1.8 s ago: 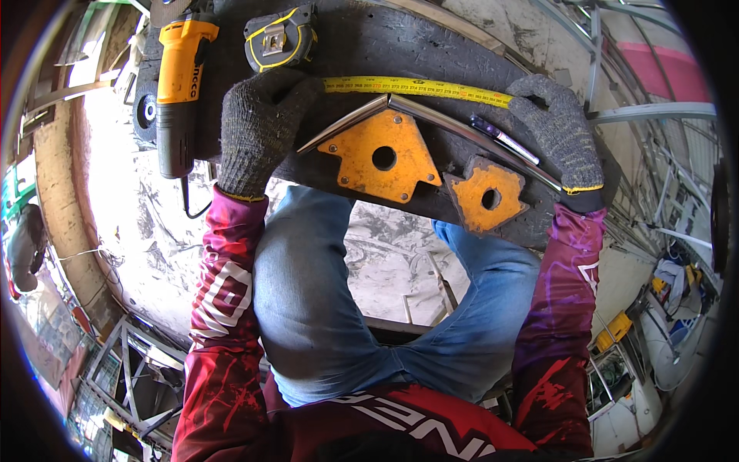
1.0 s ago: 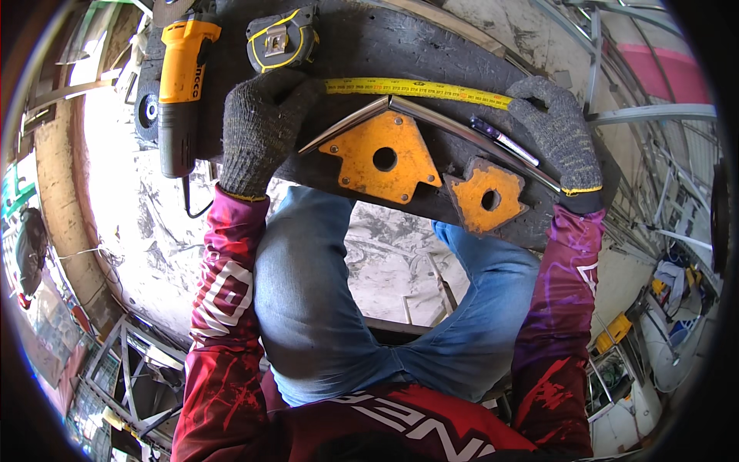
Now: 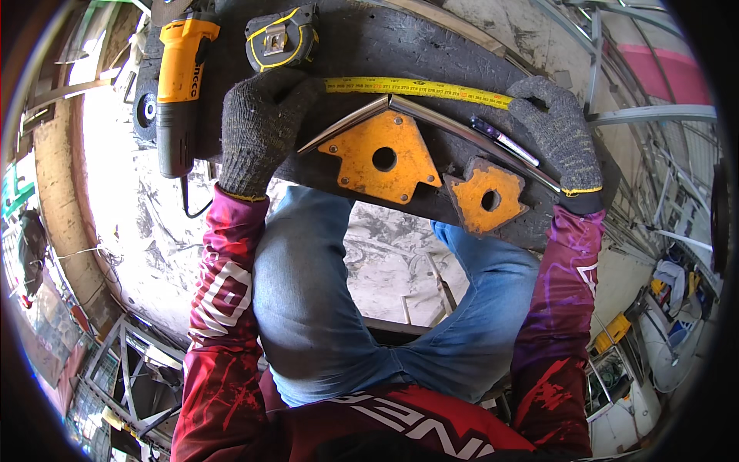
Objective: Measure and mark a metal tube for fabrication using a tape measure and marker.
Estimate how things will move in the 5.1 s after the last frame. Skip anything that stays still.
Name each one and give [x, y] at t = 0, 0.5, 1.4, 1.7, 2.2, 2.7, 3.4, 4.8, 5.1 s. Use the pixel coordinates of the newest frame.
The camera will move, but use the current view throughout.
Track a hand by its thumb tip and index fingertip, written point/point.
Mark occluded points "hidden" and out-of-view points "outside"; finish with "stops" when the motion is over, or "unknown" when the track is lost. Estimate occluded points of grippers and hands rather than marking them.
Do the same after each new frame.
yellow measuring tape strip: [419, 88] [419, 88] [419, 87] [418, 88] [419, 88] [429, 93] [420, 278] [544, 265] [548, 269]
long shiny metal tube: [484, 142] [484, 142] [484, 142] [484, 142] [484, 142] [484, 142] [484, 142] [566, 181] [569, 187]
left hand: [310, 88]/[306, 80] [312, 87]/[307, 80] [315, 88]/[307, 81] [315, 88]/[307, 81] [313, 87]/[306, 81] [290, 91]/[291, 93] [426, 351]/[434, 313] [423, 112]/[422, 81] [423, 119]/[427, 86]
right hand: [516, 104]/[516, 93] [516, 105]/[516, 93] [515, 105]/[517, 92] [515, 105]/[516, 92] [515, 105]/[516, 91] [548, 122]/[551, 110] [486, 313]/[496, 297] [539, 314]/[541, 306] [541, 316]/[542, 310]

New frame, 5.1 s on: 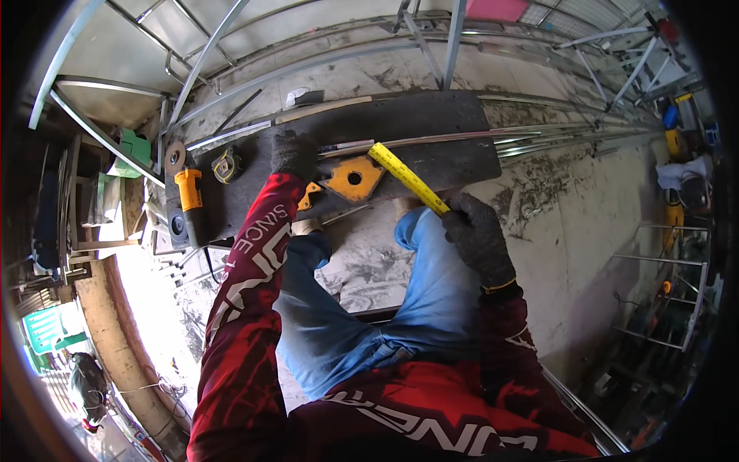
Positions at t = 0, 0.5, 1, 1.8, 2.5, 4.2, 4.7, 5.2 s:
yellow measuring tape strip: [411, 180] [419, 166] [472, 168] [351, 314] [282, 283] [262, 304] [270, 303] [260, 300]
long shiny metal tube: [441, 136] [443, 132] [461, 168] [306, 333] [341, 318] [338, 325] [348, 328] [348, 327]
left hand: [316, 171]/[307, 153] [303, 148]/[300, 138] [371, 150]/[353, 128] [237, 334]/[253, 301] [285, 316]/[294, 290] [311, 314]/[313, 300] stops
right hand: [450, 214]/[448, 211] [450, 205]/[449, 202] [504, 202]/[507, 191] [396, 348]/[388, 340] [338, 317]/[345, 311] [320, 329]/[325, 315] [351, 331]/[356, 321] [340, 327]/[343, 319]

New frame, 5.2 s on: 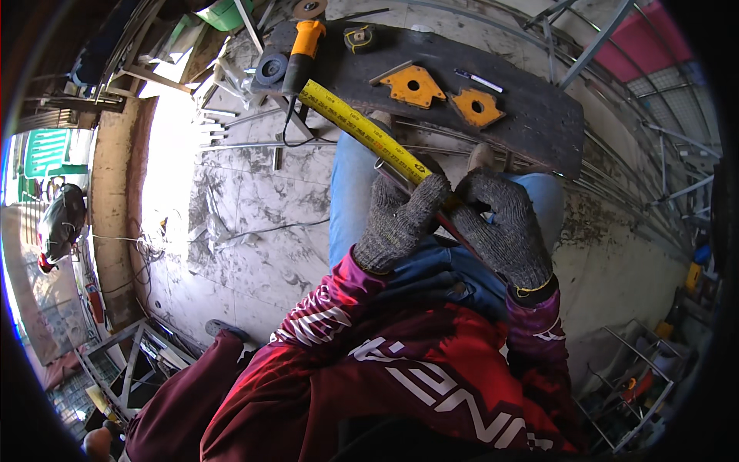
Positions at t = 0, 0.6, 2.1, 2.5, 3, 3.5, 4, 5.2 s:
yellow measuring tape strip: [383, 146] [380, 144] [382, 141] [406, 169] [401, 159] [401, 149] [407, 154] [409, 156]
long shiny metal tube: [443, 221] [441, 219] [444, 218] [454, 230] [453, 210] [454, 207] [455, 215] [454, 215]
white marker pen: [479, 81] [479, 81] [479, 81] [479, 81] [478, 82] [525, 96] [535, 118] [532, 118]
left hand: [438, 181]/[439, 173] [433, 182]/[437, 176] [435, 178]/[437, 179] [431, 180]/[433, 173] [431, 165]/[432, 165] stops
right hand: [455, 207]/[460, 203] [453, 205]/[457, 201] [460, 206]/[467, 194] [516, 131]/[516, 128] [473, 86]/[477, 76] [523, 95]/[525, 92] [535, 117]/[537, 115] [529, 118]/[533, 116]

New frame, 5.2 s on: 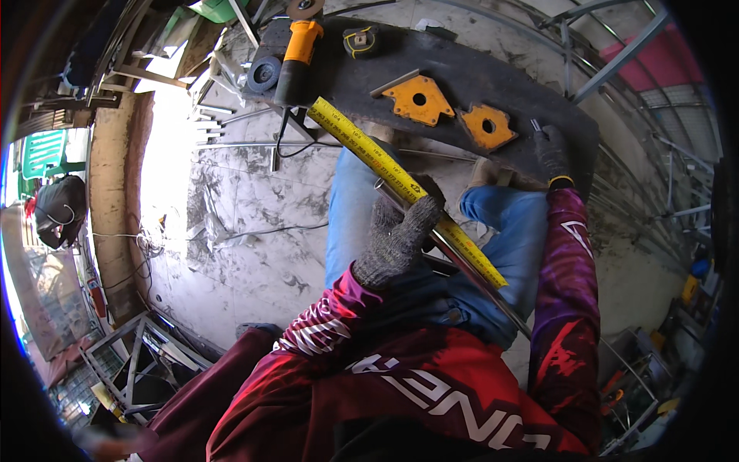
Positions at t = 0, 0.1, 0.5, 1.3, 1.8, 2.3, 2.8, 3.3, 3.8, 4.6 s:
yellow measuring tape strip: [406, 188] [404, 189] [404, 191] [407, 192] [405, 193] [404, 196] [407, 198] [390, 198] [372, 227] [376, 223]
long shiny metal tube: [450, 254] [449, 254] [448, 256] [450, 257] [449, 257] [448, 261] [447, 258] [440, 260] [434, 281] [430, 278]
white marker pen: [539, 131] [533, 128] [531, 131] [535, 136] [532, 156] [525, 191] [505, 259] [494, 257] [490, 277] [479, 283]
left hand: [434, 202]/[436, 192] [429, 203]/[430, 193] [428, 203]/[430, 195] [432, 203]/[431, 208] [429, 203]/[434, 198] [428, 206]/[433, 201] [426, 207]/[431, 202] [417, 210]/[419, 210] [419, 246]/[418, 230] [410, 239]/[411, 227]
right hand: [536, 130]/[540, 126] [531, 130]/[536, 128] [530, 134]/[536, 132] [527, 136]/[534, 132] [537, 145]/[546, 139] [542, 137]/[552, 134] [465, 264]/[467, 240] [465, 249]/[467, 236] [465, 265]/[470, 251] [457, 273]/[459, 262]

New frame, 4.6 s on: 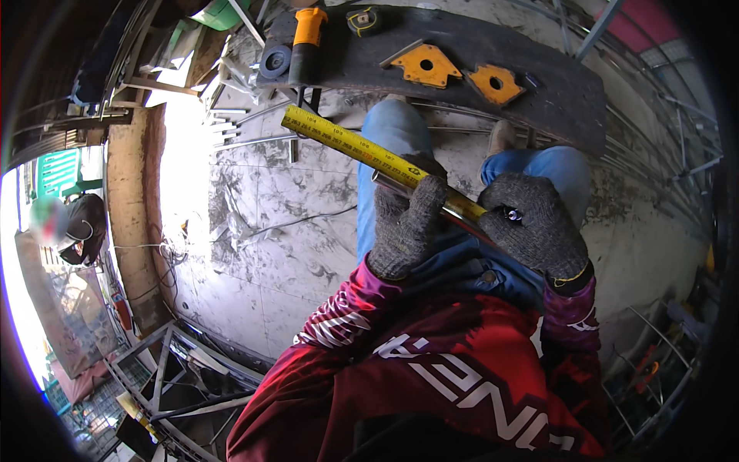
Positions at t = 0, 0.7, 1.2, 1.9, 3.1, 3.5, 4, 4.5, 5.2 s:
yellow measuring tape strip: [400, 170] [402, 168] [408, 166] [409, 166] [410, 159] stops
long shiny metal tube: [461, 223] [462, 221] [465, 219] [465, 217] [466, 213] stops
white marker pen: [513, 215] [514, 216] [515, 215] [516, 213] [518, 210] [518, 212] [518, 211] [518, 207] [528, 189]
left hand: [435, 181]/[436, 172] [437, 177]/[440, 172] [442, 174]/[443, 171] [440, 171]/[441, 165] [441, 168]/[444, 164] [443, 173]/[438, 157] [443, 171]/[439, 158] [443, 170]/[441, 160] [443, 168]/[436, 150]

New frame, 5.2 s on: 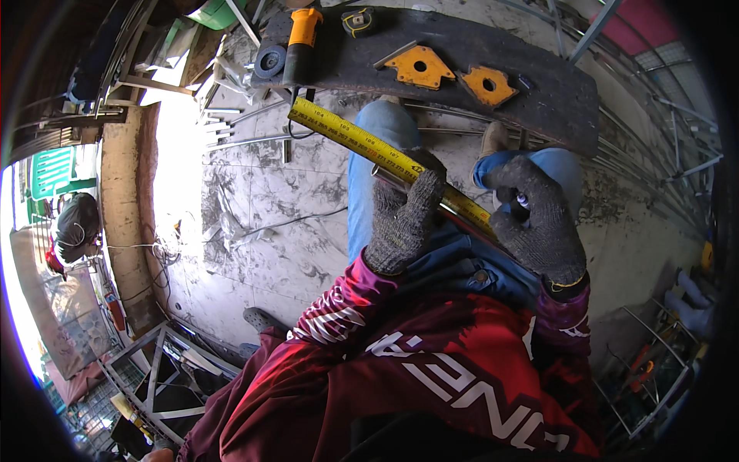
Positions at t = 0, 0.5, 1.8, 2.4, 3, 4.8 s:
long shiny metal tube: [462, 223] [475, 231] [468, 245] stops
white marker pen: [522, 201] [476, 305] [453, 295] [449, 287] [447, 283] [436, 288]
left hand: [433, 178]/[427, 158] [440, 175]/[440, 167] [448, 216]/[444, 178] [442, 219]/[430, 177] [421, 225]/[434, 182] [439, 229]/[433, 174]
right hand: [492, 219]/[489, 189] [488, 321]/[502, 236] [412, 272]/[440, 245] [407, 276]/[426, 253] [405, 272]/[422, 246] [389, 278]/[421, 270]

